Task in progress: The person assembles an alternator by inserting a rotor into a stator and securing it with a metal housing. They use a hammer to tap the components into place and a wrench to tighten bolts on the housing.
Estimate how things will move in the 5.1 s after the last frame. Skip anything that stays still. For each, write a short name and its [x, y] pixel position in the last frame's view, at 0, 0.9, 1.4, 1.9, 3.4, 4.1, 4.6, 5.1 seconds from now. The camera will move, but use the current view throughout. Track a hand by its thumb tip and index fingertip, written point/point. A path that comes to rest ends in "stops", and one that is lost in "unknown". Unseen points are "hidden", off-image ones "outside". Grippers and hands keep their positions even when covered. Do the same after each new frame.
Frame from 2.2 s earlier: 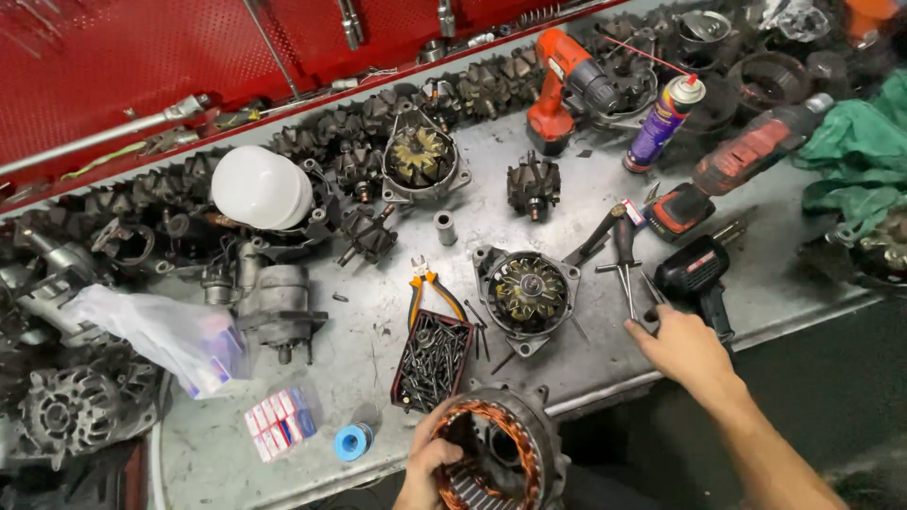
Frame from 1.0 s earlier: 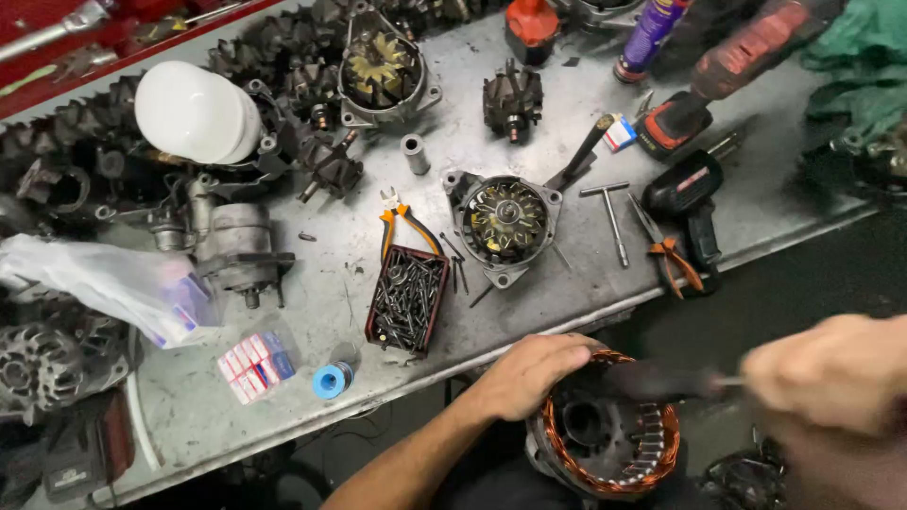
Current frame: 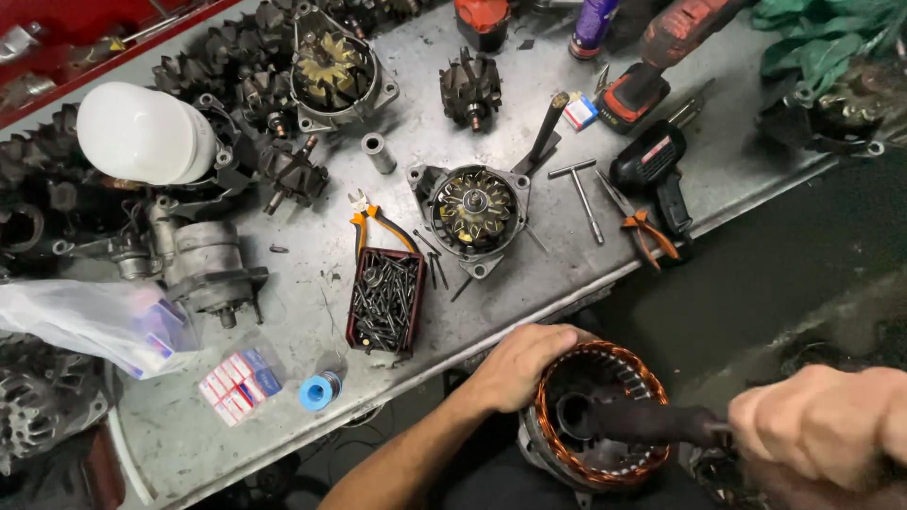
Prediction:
alternator rear housing with copper stator: [597, 417] [603, 424] [594, 423] [589, 421] [473, 293] [569, 347] [570, 338] [596, 320]
black-handled screwdriver: [680, 425] [736, 394] [742, 397] [734, 432] [594, 157] stops
left hand: [570, 340]/[596, 348] [581, 344]/[603, 356] [582, 347]/[598, 361] [570, 339]/[597, 354] [471, 307]/[450, 273] [520, 365]/[534, 361] unknown
right hand: [833, 463]/[833, 459] [810, 381]/[748, 406] [809, 391]/[735, 426] [790, 437]/[738, 458] [602, 266]/[566, 245] [625, 319]/[563, 320] [631, 257]/[563, 275] [648, 272]/[594, 280]

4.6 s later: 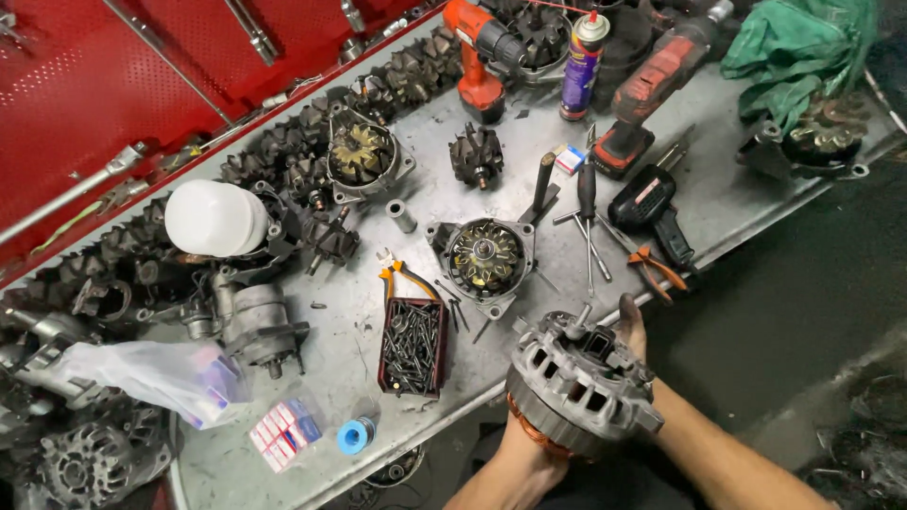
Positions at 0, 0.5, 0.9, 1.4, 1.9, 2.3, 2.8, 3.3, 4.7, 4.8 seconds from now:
alternator rear housing with copper stator: [581, 382] [596, 359] [609, 350] [615, 388] [610, 400] [601, 400] [596, 404] [596, 401] [587, 382] [586, 394]
right hand: [631, 301]/[568, 321] [645, 314]/[596, 323] [692, 369]/[659, 303] [672, 455]/[643, 327] [631, 466]/[640, 374] [678, 457]/[642, 341] [604, 447]/[605, 350] [634, 436]/[627, 343] [620, 432]/[623, 324] [621, 447]/[622, 338]

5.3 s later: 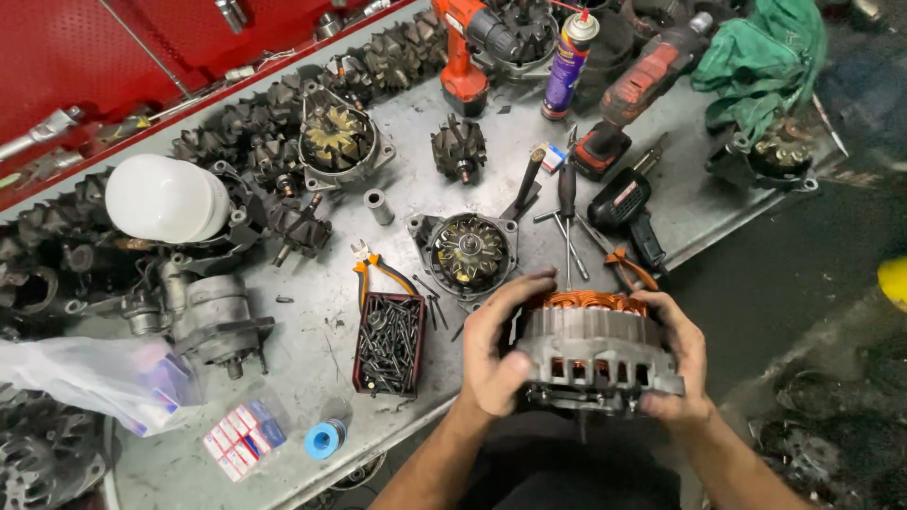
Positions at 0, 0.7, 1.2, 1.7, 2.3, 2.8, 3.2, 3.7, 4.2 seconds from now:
alternator rear housing with copper stator: [595, 351] [584, 332] [598, 340] [592, 355] [542, 307] [505, 301] [467, 253] [467, 242] [477, 237]
left hand: [527, 359]/[547, 282] [550, 327]/[538, 274] [551, 332]/[561, 291] [520, 315]/[534, 288] [481, 316]/[492, 282] [450, 331]/[432, 273] [434, 297]/[414, 249] [431, 269]/[419, 231] [431, 241]/[435, 214]
right hand: [649, 406]/[629, 302] [649, 314]/[608, 259] [652, 371]/[634, 294] [652, 336]/[613, 294] [617, 278]/[573, 269] [578, 251]/[512, 244] [533, 205]/[462, 196] [533, 209]/[465, 191] [510, 249]/[491, 200]

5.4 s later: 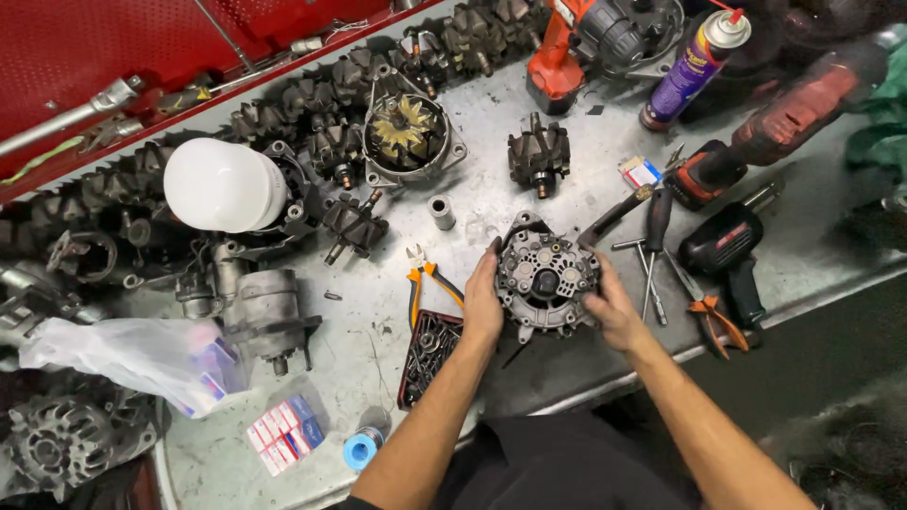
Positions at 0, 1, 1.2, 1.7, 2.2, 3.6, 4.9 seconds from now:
alternator rear housing with copper stator: [546, 283] [548, 287] [546, 287] [546, 285] [545, 289] [535, 267] [541, 281]
left hand: [492, 258]/[502, 239] [494, 257]/[504, 243] [493, 253]/[501, 243] [493, 259]/[499, 246] [494, 264]/[503, 245] [474, 374]/[435, 311] [526, 339]/[478, 251]
right hand: [580, 301]/[584, 246] [580, 332]/[583, 252] [579, 243]/[575, 234] [536, 224]/[539, 240] [541, 214]/[541, 242] [558, 311]/[580, 266] [559, 337]/[588, 231]

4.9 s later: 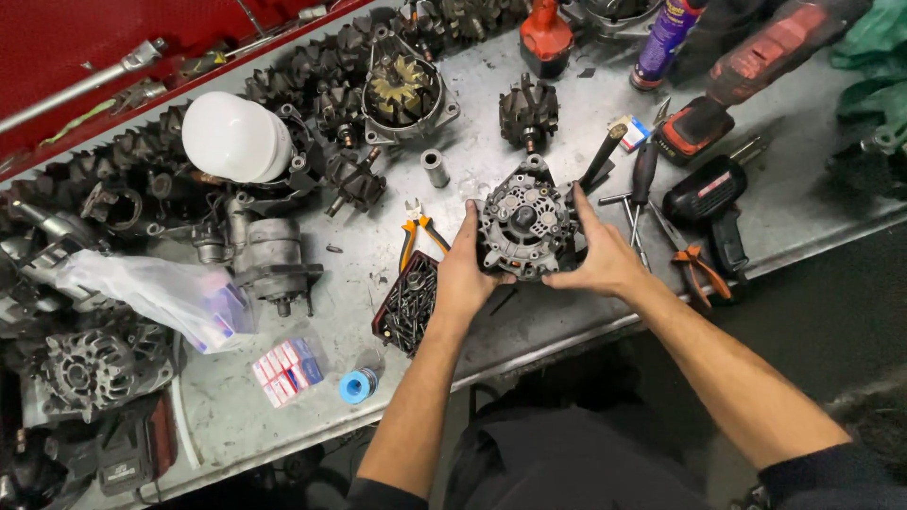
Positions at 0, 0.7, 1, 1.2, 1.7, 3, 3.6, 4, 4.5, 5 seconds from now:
alternator rear housing with copper stator: [529, 227] [523, 218] [525, 222] [529, 227] [568, 283] [577, 292] [587, 242] [581, 257] [583, 264] [571, 272]
alternator front housing with rotor: [527, 241] [521, 230] [524, 233] [527, 238] [565, 286] [565, 257] [583, 241] [580, 257] [580, 274] [569, 280]
left hand: [514, 284]/[469, 199] [511, 265]/[464, 206] [488, 203]/[471, 207] [490, 202]/[480, 212] [514, 234]/[519, 249] [525, 260]/[526, 249] [570, 276]/[550, 225] [565, 311]/[545, 253] [541, 218]/[538, 243] [529, 228]/[517, 246]
right hand: [543, 278]/[574, 179] [552, 247]/[571, 185] [538, 277]/[551, 199] [546, 285]/[556, 208] [603, 308]/[614, 261] [622, 228]/[622, 271] [634, 223]/[635, 212] [613, 313]/[600, 267] [655, 205]/[631, 232] [614, 189]/[610, 218]

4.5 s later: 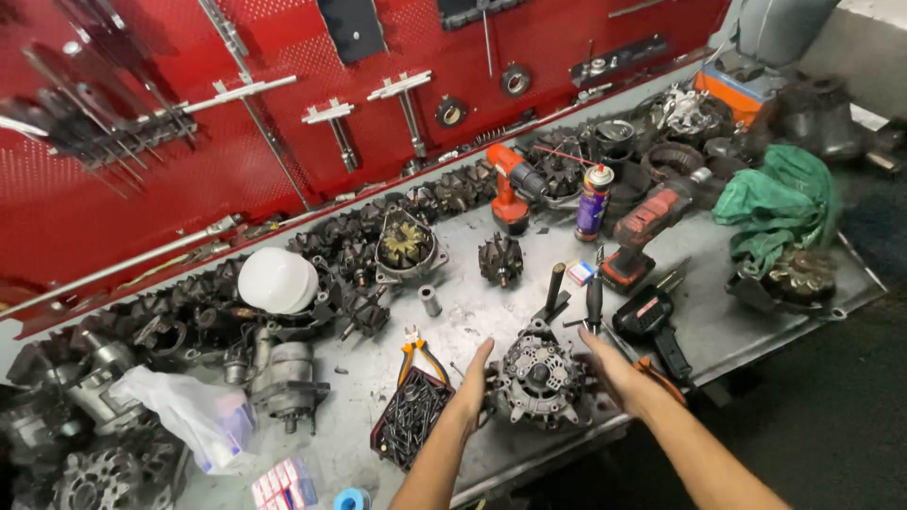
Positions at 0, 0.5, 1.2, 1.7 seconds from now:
left hand: [498, 336]/[504, 362] [498, 353]/[492, 371] [541, 434]/[495, 383] [531, 437]/[508, 395]
right hand: [582, 328]/[578, 354] [557, 319]/[564, 344] [559, 410]/[567, 384] [557, 431]/[564, 375]

